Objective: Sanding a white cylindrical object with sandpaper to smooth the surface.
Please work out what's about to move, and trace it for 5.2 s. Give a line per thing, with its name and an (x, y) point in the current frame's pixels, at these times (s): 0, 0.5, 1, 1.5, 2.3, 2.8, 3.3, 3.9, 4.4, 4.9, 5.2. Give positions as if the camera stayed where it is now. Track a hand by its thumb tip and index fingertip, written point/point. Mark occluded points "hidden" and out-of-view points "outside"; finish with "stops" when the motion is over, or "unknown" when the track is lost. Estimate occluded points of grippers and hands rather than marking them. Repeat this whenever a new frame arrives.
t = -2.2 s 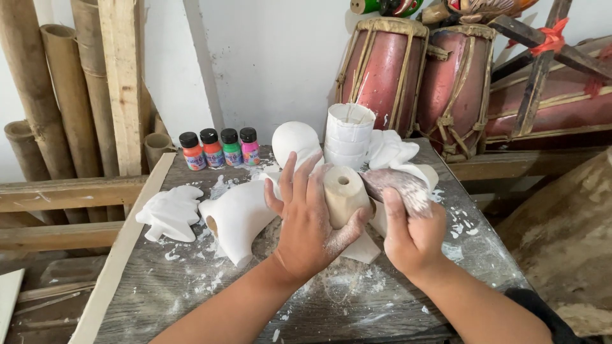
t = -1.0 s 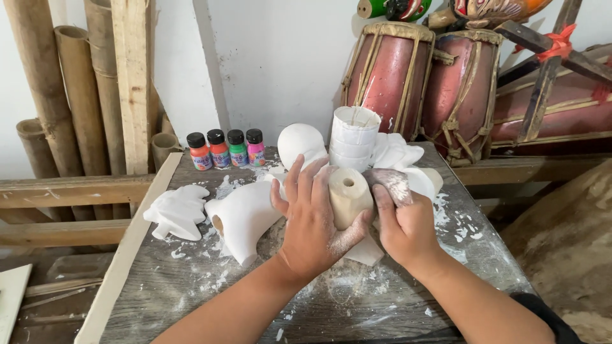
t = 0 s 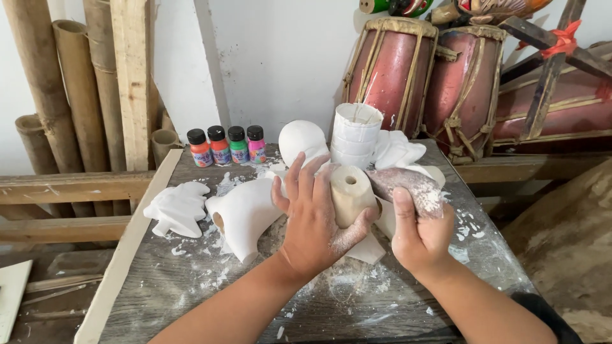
right hand: (402, 185)/(391, 212) (374, 177)/(382, 203) (400, 184)/(395, 209) (420, 174)/(406, 179) (398, 186)/(394, 220) (375, 184)/(380, 209) (376, 172)/(362, 176) (373, 174)/(363, 185) (380, 177)/(365, 172) (388, 179)/(367, 178) (387, 181)/(365, 178)

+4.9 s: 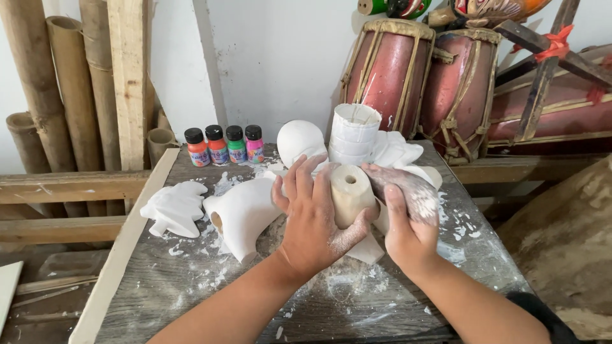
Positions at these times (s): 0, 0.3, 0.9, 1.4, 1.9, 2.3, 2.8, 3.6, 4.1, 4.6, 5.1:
right hand: (388, 178)/(366, 177) (387, 180)/(365, 177) (395, 186)/(370, 176) (376, 173)/(362, 176) (391, 184)/(368, 178) (392, 181)/(380, 176) (386, 176)/(373, 179) (395, 185)/(377, 179) (382, 177)/(366, 177) (385, 179)/(366, 173) (396, 180)/(372, 171)

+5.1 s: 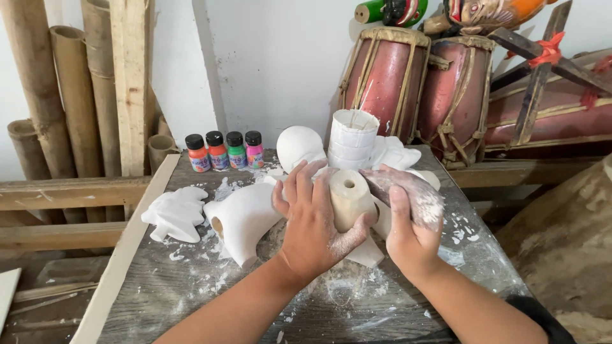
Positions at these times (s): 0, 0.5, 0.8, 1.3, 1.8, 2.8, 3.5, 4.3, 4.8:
right hand: (395, 183)/(371, 175) (366, 171)/(359, 175) (372, 173)/(362, 176) (381, 179)/(367, 176) (380, 174)/(371, 174) (397, 183)/(382, 189) (385, 181)/(372, 185) (381, 181)/(373, 183) (405, 188)/(389, 190)

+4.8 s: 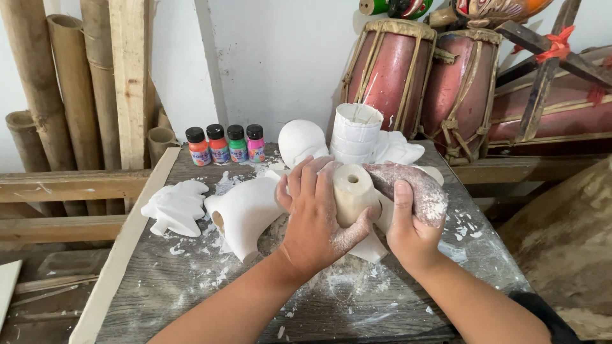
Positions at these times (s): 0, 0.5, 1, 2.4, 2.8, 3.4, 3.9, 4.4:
left hand: (375, 214)/(340, 169) (376, 215)/(341, 170) (377, 215)/(340, 171) (377, 213)/(341, 171) (376, 213)/(339, 167) (371, 207)/(331, 153) (364, 207)/(331, 156) (369, 211)/(339, 162)
right hand: (410, 185)/(393, 186) (396, 177)/(384, 180) (378, 172)/(368, 168) (377, 169)/(373, 172) (396, 185)/(384, 183) (383, 174)/(379, 177) (377, 176)/(368, 172) (372, 175)/(371, 198)

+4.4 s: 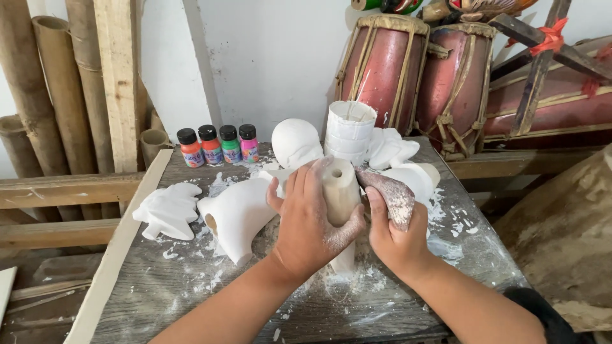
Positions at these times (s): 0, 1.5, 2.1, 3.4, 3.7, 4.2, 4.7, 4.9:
right hand: (363, 173)/(363, 196) (366, 176)/(370, 196) (358, 169)/(362, 192) (363, 175)/(367, 183) (361, 173)/(367, 192) (362, 180)/(367, 194) (366, 176)/(372, 192) (363, 174)/(371, 188)

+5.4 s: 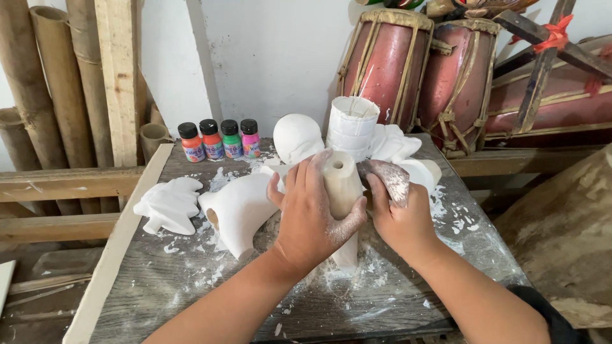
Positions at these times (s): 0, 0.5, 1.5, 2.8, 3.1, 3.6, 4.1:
left hand: (361, 202)/(329, 153) (367, 201)/(322, 151) (377, 220)/(356, 161) (388, 229)/(357, 171) (387, 230)/(358, 170) (390, 228)/(357, 169) (391, 227)/(356, 160)
right hand: (367, 165)/(372, 180) (393, 161)/(391, 173) (388, 193)/(384, 185) (388, 192)/(390, 178) (391, 188)/(391, 182) (382, 173)/(387, 187) (402, 182)/(396, 197)

